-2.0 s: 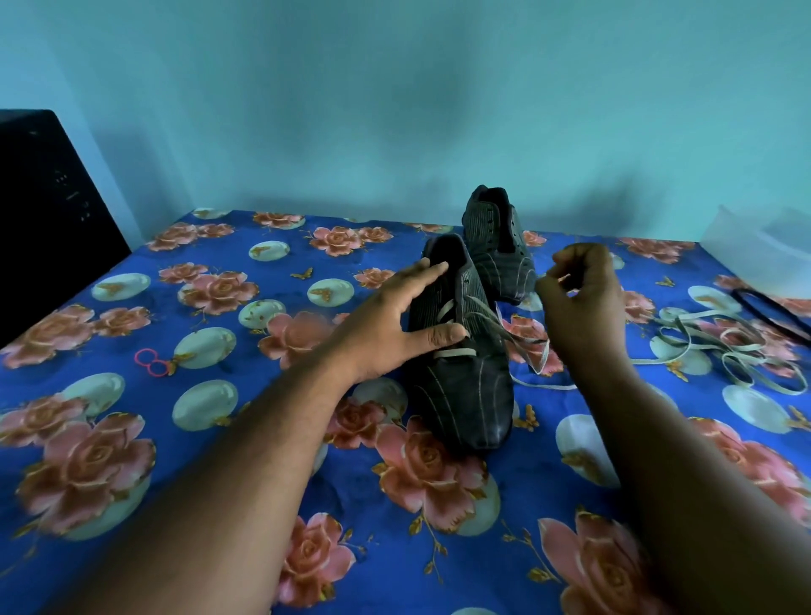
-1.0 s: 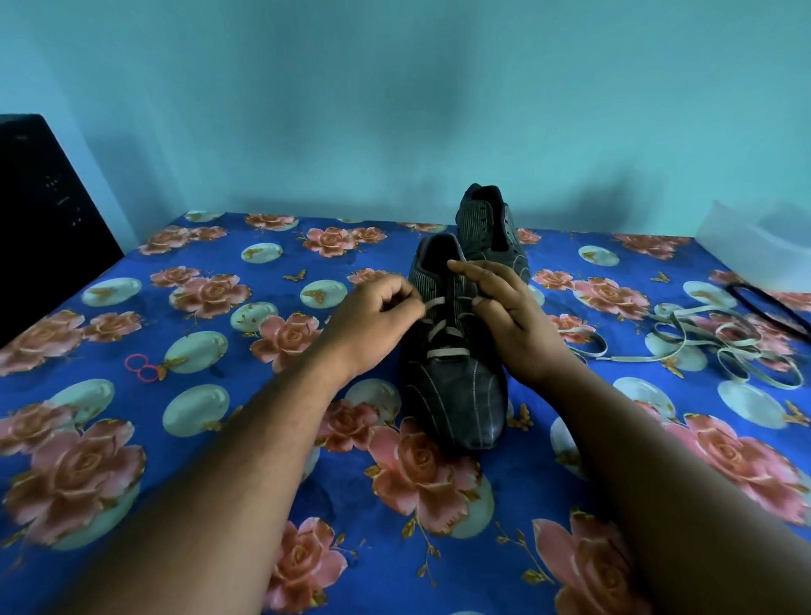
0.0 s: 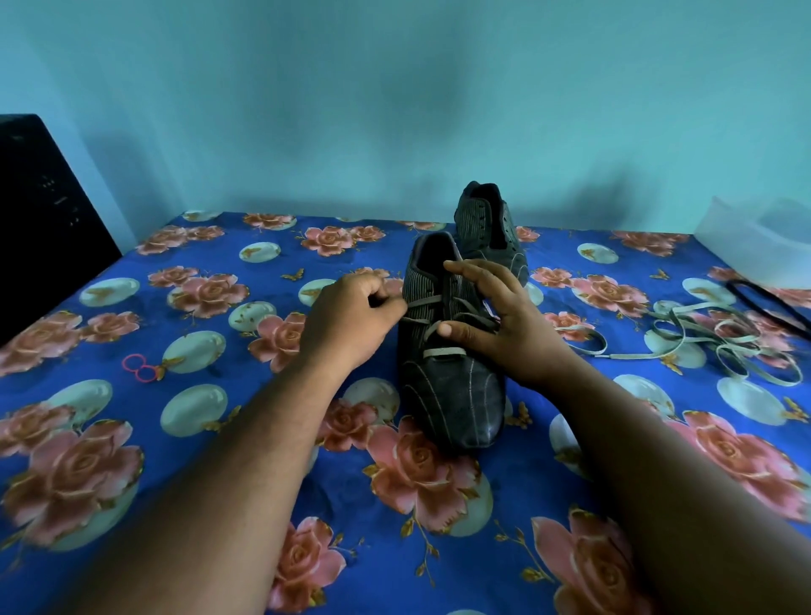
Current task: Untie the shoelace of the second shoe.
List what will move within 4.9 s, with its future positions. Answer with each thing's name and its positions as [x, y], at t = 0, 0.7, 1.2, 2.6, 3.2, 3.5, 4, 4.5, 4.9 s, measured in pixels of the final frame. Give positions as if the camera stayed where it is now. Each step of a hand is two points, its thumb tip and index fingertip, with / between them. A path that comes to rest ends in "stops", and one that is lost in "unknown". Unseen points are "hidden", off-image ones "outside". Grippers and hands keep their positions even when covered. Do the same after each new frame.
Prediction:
left hand: [401, 298]/[387, 316] [392, 309]/[373, 324] [422, 297]/[404, 313] [432, 285]/[419, 285] [416, 301]/[404, 310] [392, 296]/[377, 304] [430, 306]/[413, 312] [424, 280]/[416, 291] [417, 309]/[407, 314]

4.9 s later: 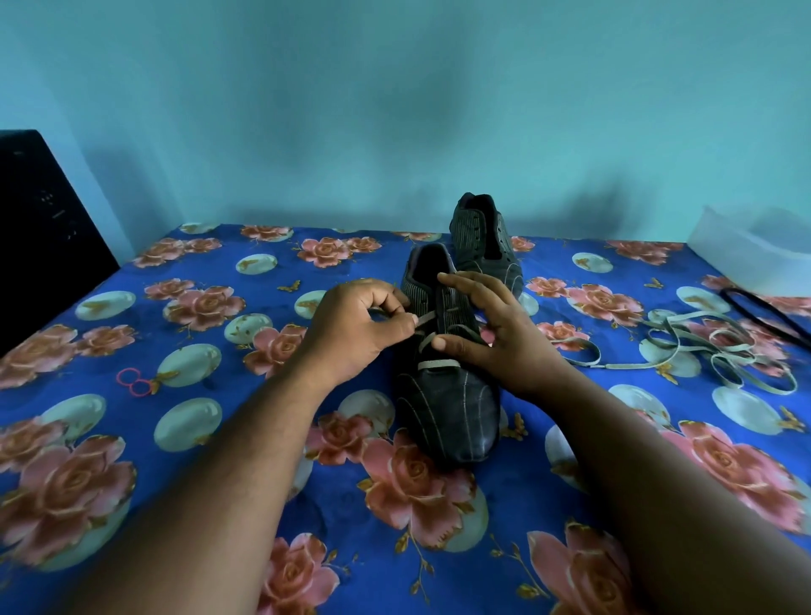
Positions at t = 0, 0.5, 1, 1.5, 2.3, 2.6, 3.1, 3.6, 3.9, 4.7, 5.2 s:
flat off-white shoelace: [427, 328] [414, 331] [421, 339] [427, 331] [429, 332] [439, 330] [441, 331] [443, 327] [444, 323] [434, 325] [446, 311]
left hand: [412, 321]/[402, 326] [383, 324]/[374, 324] [402, 307]/[397, 300] [413, 312]/[409, 286] [430, 344]/[410, 269] stops
right hand: [437, 339]/[443, 275] [439, 339]/[445, 274] [450, 345]/[454, 283] [442, 331]/[449, 308] [433, 332]/[442, 337] [457, 327]/[453, 340] [456, 326]/[454, 333] [461, 303]/[468, 331] [444, 315]/[470, 331] [441, 322]/[449, 317] [465, 296]/[472, 283]

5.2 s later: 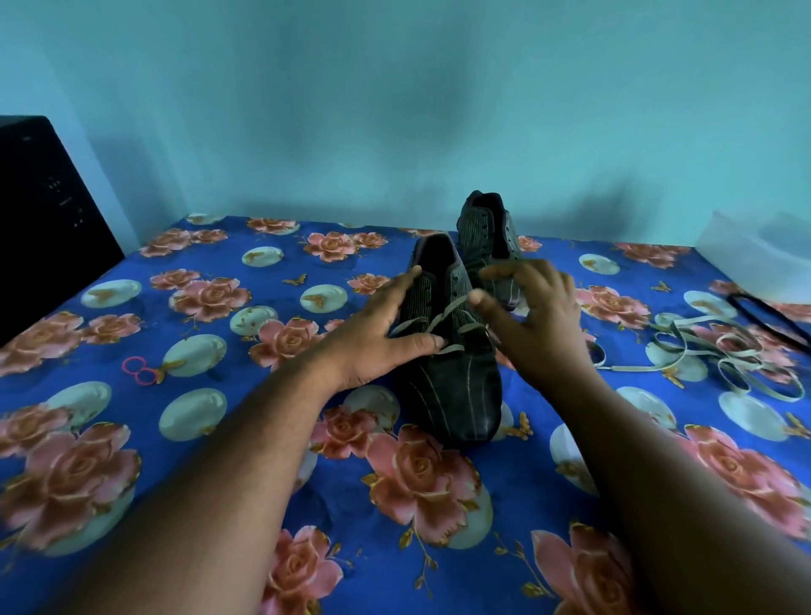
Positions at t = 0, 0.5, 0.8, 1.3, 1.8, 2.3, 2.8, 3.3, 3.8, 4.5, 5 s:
flat off-white shoelace: [454, 308] [474, 297] [448, 314] [472, 289] [447, 317] [484, 329] [443, 328] [437, 328] [439, 326] [433, 320] [445, 324]
left hand: [441, 341]/[420, 266] [444, 342]/[420, 266] [444, 342]/[421, 267] [442, 343]/[420, 267] [441, 342]/[419, 267] [449, 333]/[420, 269] [434, 320]/[430, 321] [427, 320]/[416, 334] [429, 323]/[418, 335] [425, 311]/[410, 329] [444, 313]/[426, 320]
right hand: [474, 294]/[481, 281] [541, 263]/[538, 278] [452, 311]/[458, 299] [519, 282]/[517, 274] [467, 297]/[473, 308] [527, 285]/[534, 284] [449, 322]/[461, 279] [450, 324]/[461, 277] [448, 325]/[461, 279] stops

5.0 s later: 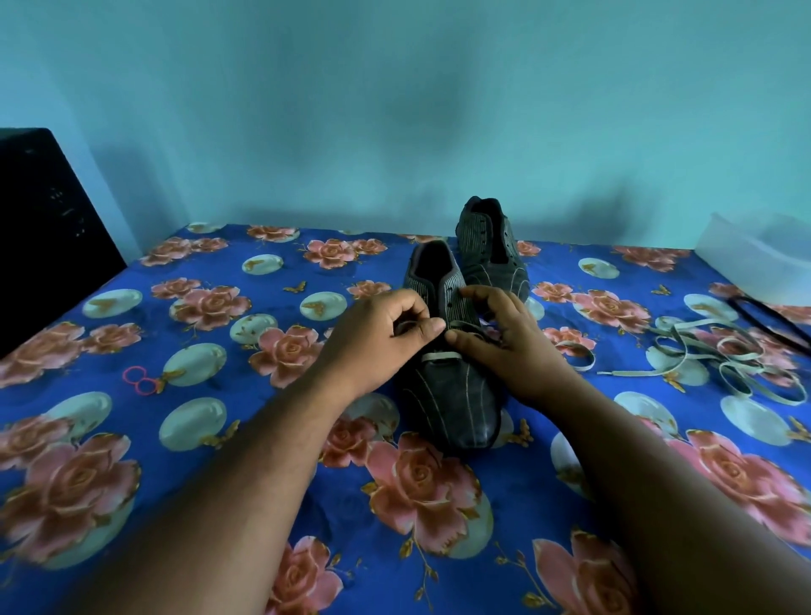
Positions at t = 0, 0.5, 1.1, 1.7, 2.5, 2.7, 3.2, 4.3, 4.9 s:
flat off-white shoelace: [444, 331] [431, 323] [413, 328] [415, 326] [415, 328] [422, 320] [414, 319] [405, 316] [394, 335]
left hand: [443, 320]/[425, 327] [426, 304]/[426, 313] [387, 327]/[366, 340] [387, 319]/[361, 340] [388, 330]/[365, 343] [412, 299]/[404, 307] [389, 299]/[396, 322] [380, 287]/[389, 297] [388, 296]/[393, 319]

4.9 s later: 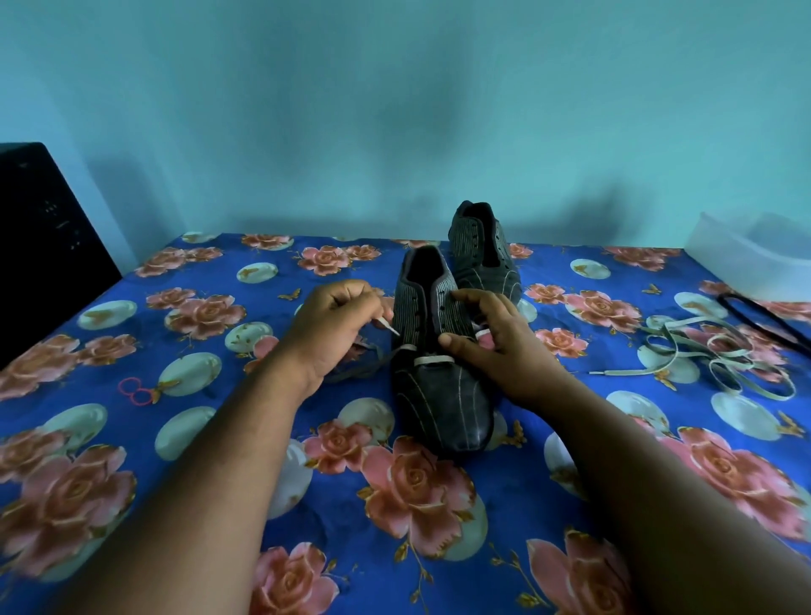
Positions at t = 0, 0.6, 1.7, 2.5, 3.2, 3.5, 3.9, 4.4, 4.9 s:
flat off-white shoelace: [387, 340] [429, 355] [421, 352] [427, 351] [449, 338] [450, 338] [455, 331] [441, 343] [449, 336]
left hand: [380, 301]/[385, 324] [424, 316]/[406, 272] [418, 307]/[417, 270] [444, 389]/[420, 275] stops
right hand: [443, 337]/[452, 292] [440, 338]/[431, 333] [423, 342]/[423, 342] [427, 336]/[436, 345] [471, 286]/[475, 309] [464, 307]/[475, 288] [483, 290]/[481, 300] [449, 330]/[450, 330] [452, 325]/[457, 300]

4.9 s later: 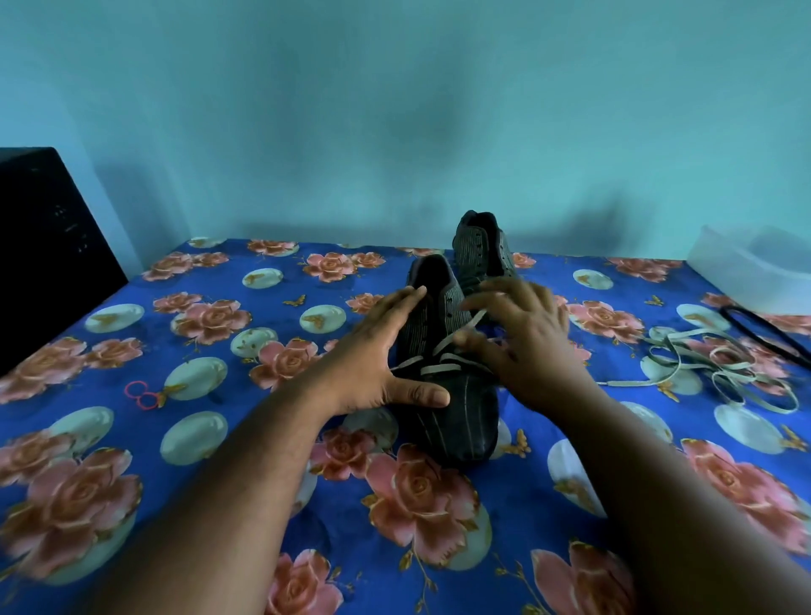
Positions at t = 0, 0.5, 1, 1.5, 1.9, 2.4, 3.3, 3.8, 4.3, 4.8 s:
flat off-white shoelace: [454, 345] [498, 334] [475, 339] [465, 341] [460, 344] [459, 344] [458, 345] [455, 345] [445, 349] [429, 345]
left hand: [450, 399]/[426, 286] [451, 397]/[427, 286] [449, 366]/[436, 340] [454, 355]/[436, 358] [447, 352]/[439, 353] [446, 357]/[444, 358] [453, 336]/[440, 358] [454, 334]/[424, 361] [445, 317]/[422, 355] [417, 281]/[403, 325]
right hand: [457, 333]/[462, 308] [513, 299]/[518, 296] [466, 339]/[463, 336] [457, 342]/[455, 330] [454, 359]/[455, 326] [459, 373]/[459, 318] [454, 380]/[460, 322] stops

